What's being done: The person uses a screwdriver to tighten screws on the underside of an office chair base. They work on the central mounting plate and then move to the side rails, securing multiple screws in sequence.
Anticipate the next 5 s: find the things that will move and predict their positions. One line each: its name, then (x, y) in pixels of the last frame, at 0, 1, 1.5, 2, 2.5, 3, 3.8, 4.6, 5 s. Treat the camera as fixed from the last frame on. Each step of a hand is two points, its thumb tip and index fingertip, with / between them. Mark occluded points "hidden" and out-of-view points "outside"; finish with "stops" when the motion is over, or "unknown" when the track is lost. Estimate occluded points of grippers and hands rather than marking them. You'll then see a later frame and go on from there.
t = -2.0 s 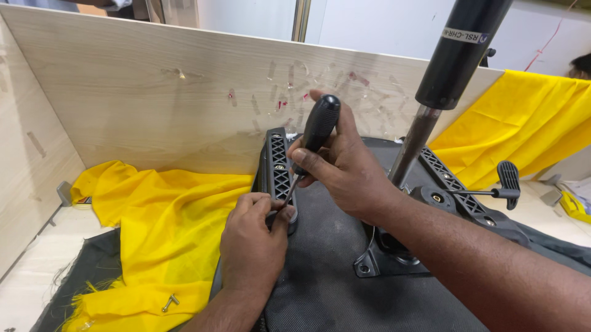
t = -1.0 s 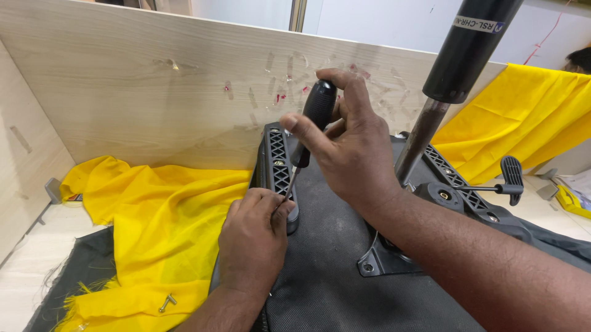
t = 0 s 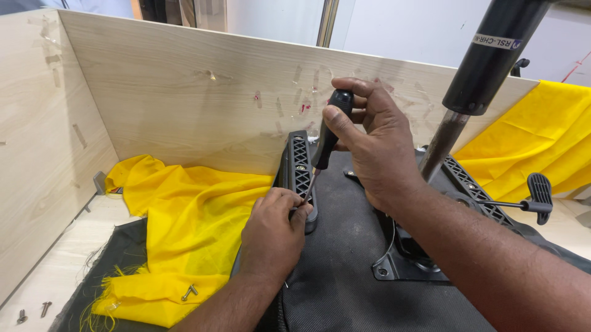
black-handled screwdriver: (327, 140) (319, 147) (316, 144) (312, 144) (316, 141) (312, 143) (315, 142) (316, 141) (319, 140)
left hand: (308, 206)/(299, 206) (314, 223)/(304, 204) (307, 208)/(297, 206) (309, 211)/(296, 208) (310, 209)/(298, 208) (309, 210)/(297, 210) (310, 208)/(297, 208) stops
right hand: (330, 113)/(333, 86) (357, 85)/(318, 105) (347, 72)/(314, 97) (343, 82)/(309, 98) (342, 75)/(314, 95) (343, 80)/(313, 95) (350, 78)/(314, 93) (342, 78)/(314, 95) (347, 80)/(321, 94)

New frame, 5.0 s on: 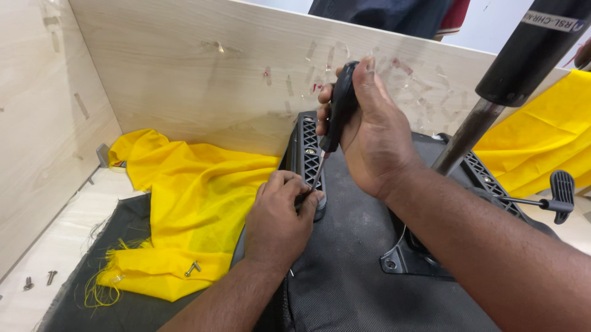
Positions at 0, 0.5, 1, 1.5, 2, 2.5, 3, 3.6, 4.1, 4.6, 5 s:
right hand: (372, 57)/(339, 73) (375, 50)/(338, 74) (360, 54)/(333, 74) (375, 53)/(341, 68) (372, 51)/(328, 72) (372, 53)/(324, 69) (372, 52)/(323, 69) (372, 53)/(338, 69) (363, 55)/(334, 74) (355, 60)/(330, 74) (375, 58)/(339, 74)

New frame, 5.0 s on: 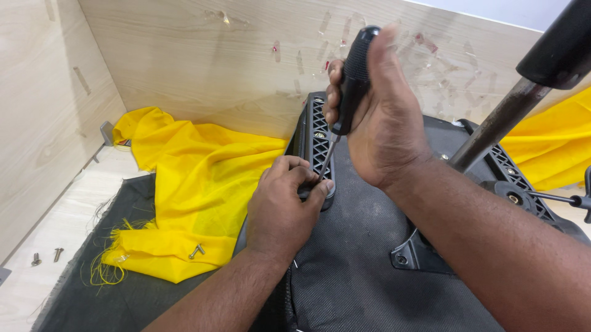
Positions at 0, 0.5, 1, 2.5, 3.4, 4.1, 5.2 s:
right hand: (396, 28)/(352, 49) (377, 39)/(346, 47) (385, 38)/(346, 53) (388, 35)/(338, 51) (403, 40)/(343, 51) (367, 61)/(342, 67) (373, 75)/(332, 85)

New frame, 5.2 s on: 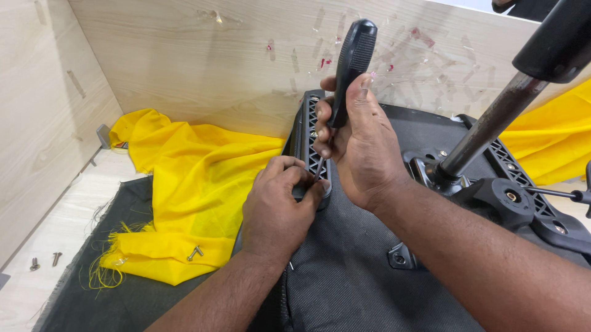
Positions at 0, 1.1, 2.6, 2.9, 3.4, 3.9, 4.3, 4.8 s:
right hand: (366, 72)/(326, 84) (338, 101)/(323, 85) (327, 111)/(323, 101) (343, 106)/(330, 88) (344, 107)/(332, 91) (334, 109)/(330, 101) (328, 112)/(327, 95) (334, 110)/(331, 98)

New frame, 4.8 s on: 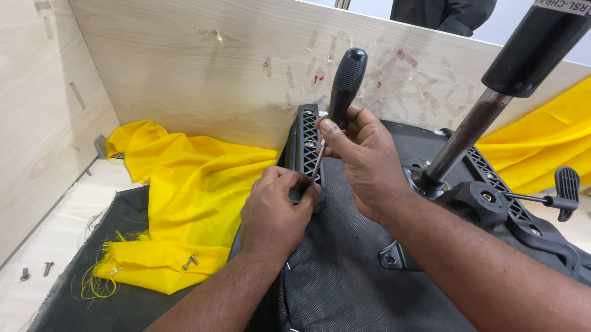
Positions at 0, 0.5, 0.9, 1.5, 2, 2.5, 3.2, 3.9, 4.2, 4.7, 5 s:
right hand: (326, 122)/(323, 111) (326, 122)/(321, 110) (327, 121)/(319, 113) (346, 119)/(335, 104) (342, 121)/(327, 106) (341, 127)/(330, 112) (332, 128)/(326, 124) (338, 125)/(332, 116) (335, 123)/(328, 119) (323, 125)/(316, 113) (317, 124)/(312, 120)

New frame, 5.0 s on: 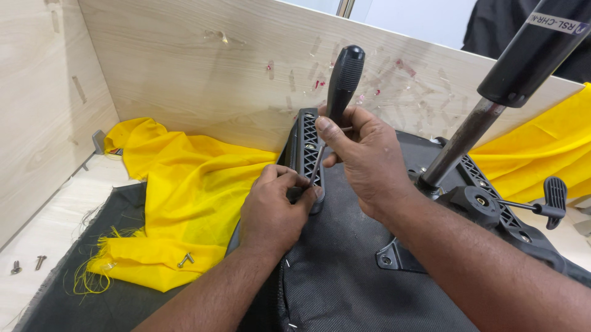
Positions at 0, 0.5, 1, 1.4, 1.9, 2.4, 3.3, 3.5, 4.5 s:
black-handled screwdriver: (334, 113) (340, 113) (344, 113) (340, 113) (346, 113) (350, 116) (344, 111) (347, 113) (339, 113)
right hand: (322, 122)/(317, 118) (328, 119)/(324, 115) (330, 119)/(325, 115) (326, 120)/(325, 117) (329, 121)/(328, 119) (340, 120)/(339, 113) (339, 118)/(328, 108) (333, 120)/(330, 122) (328, 121)/(328, 119)

